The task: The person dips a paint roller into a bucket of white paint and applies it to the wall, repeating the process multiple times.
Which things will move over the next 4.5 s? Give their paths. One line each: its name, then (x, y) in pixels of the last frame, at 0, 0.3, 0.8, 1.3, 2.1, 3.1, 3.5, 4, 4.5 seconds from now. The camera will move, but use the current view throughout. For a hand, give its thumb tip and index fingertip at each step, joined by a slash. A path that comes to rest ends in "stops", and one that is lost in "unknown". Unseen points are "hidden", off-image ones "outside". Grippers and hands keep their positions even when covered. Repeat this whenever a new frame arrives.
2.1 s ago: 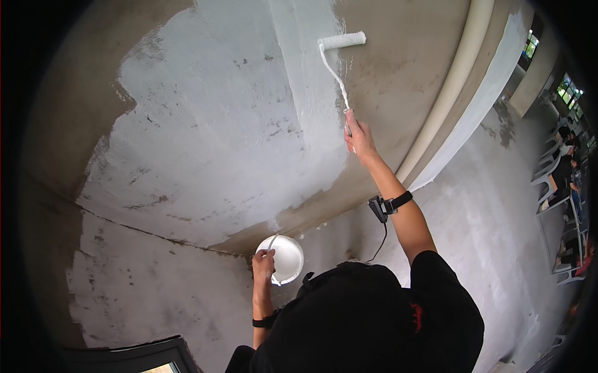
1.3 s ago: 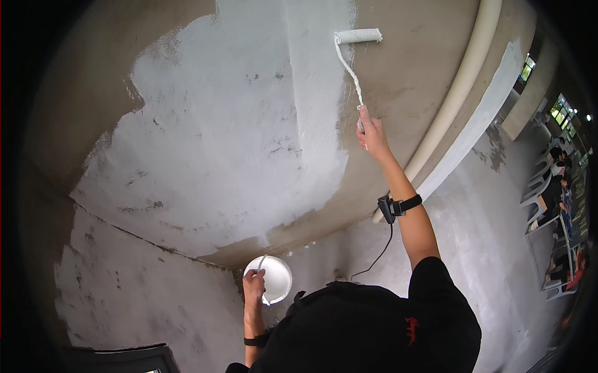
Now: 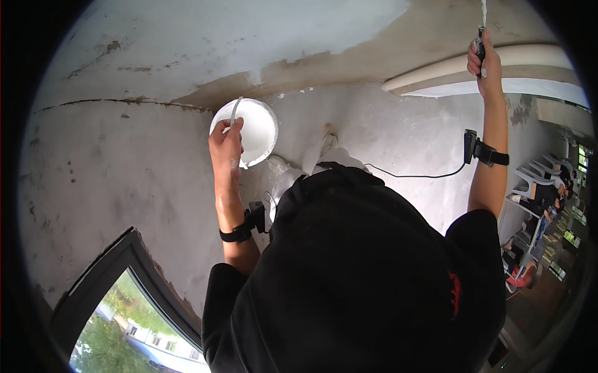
small paint roller: (483, 17) (469, 23) (406, 24) (407, 3) (396, 8) (418, 7) (403, 6) (385, 36) outside
white paint bucket: (245, 132) (271, 127) (300, 117) (312, 119) stops
left hand: (241, 119)/(239, 126) (257, 115)/(254, 122) (285, 101)/(284, 110) (301, 100)/(299, 109) (306, 101)/(304, 111) (302, 104)/(299, 114) (300, 103)/(302, 113) (300, 105)/(300, 114) (304, 107)/(304, 119)
right hand: (484, 32)/(478, 54) (470, 27)/(456, 45) (409, 52)/(400, 68) (417, 40)/(410, 54) (403, 39)/(395, 57) (414, 46)/(410, 52) (409, 46)/(403, 54) (390, 62)/(379, 73) (416, 27)/(405, 39)

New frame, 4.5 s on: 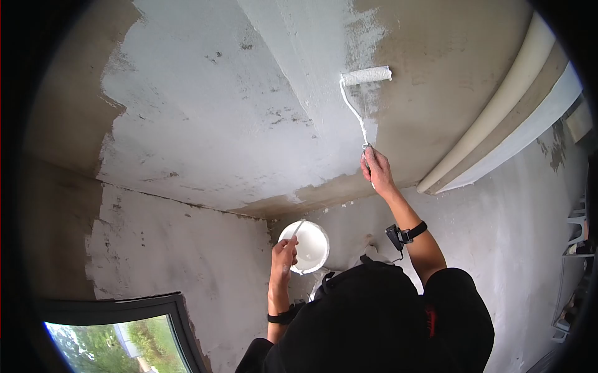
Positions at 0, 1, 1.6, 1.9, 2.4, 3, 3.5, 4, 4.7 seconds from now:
small paint roller: (358, 116) (293, 102) (237, 24) (276, 86) (321, 164) (328, 161) (294, 89) (335, 157) (344, 167)
white paint bucket: (305, 246) (273, 255) (254, 262) (255, 260) (260, 262) (265, 260) (264, 257) (266, 262) (268, 252)
left hand: (294, 237)/(297, 244) (263, 242)/(269, 250) (249, 247)/(254, 252) (250, 250)/(255, 256) (255, 250)/(258, 256) (259, 247)/(262, 253) (259, 246)/(263, 253) (257, 248)/(262, 255) (257, 238)/(262, 245)
right hand: (369, 148)/(365, 163) (313, 146)/(314, 163) (264, 61)/(275, 97) (295, 127)/(296, 153) (331, 189)/(330, 205) (337, 190)/(337, 206) (309, 128)/(309, 155) (345, 181)/(344, 197) (353, 193)/(353, 202)

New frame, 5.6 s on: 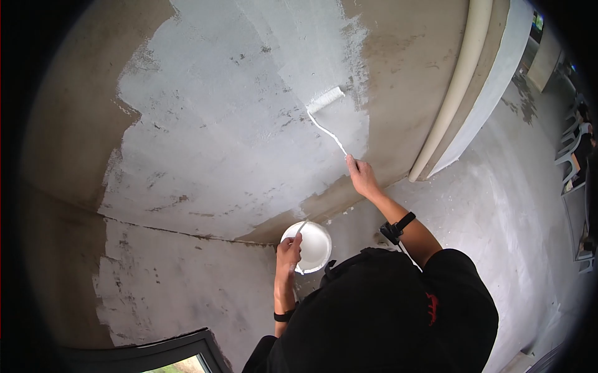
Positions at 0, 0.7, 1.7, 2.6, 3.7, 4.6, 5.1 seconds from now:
small paint roller: (330, 133) (359, 169) (358, 109) (350, 76) (355, 76) outside (364, 44)
right hand: (348, 156)/(352, 170) (372, 183)/(371, 191) (373, 132)/(374, 154) (373, 104)/(374, 128) (373, 103)/(372, 127) (384, 22)/(385, 54) (382, 71)/(380, 100)

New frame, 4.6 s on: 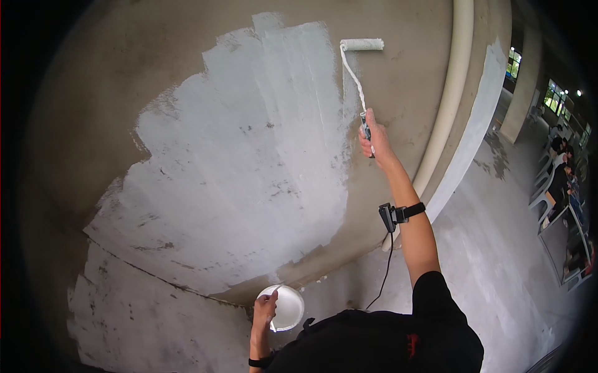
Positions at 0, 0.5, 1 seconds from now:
small paint roller: (358, 85) (351, 128) (350, 186)
right hand: (371, 110)/(368, 138) (363, 153)/(360, 178) (362, 206)/(361, 227)

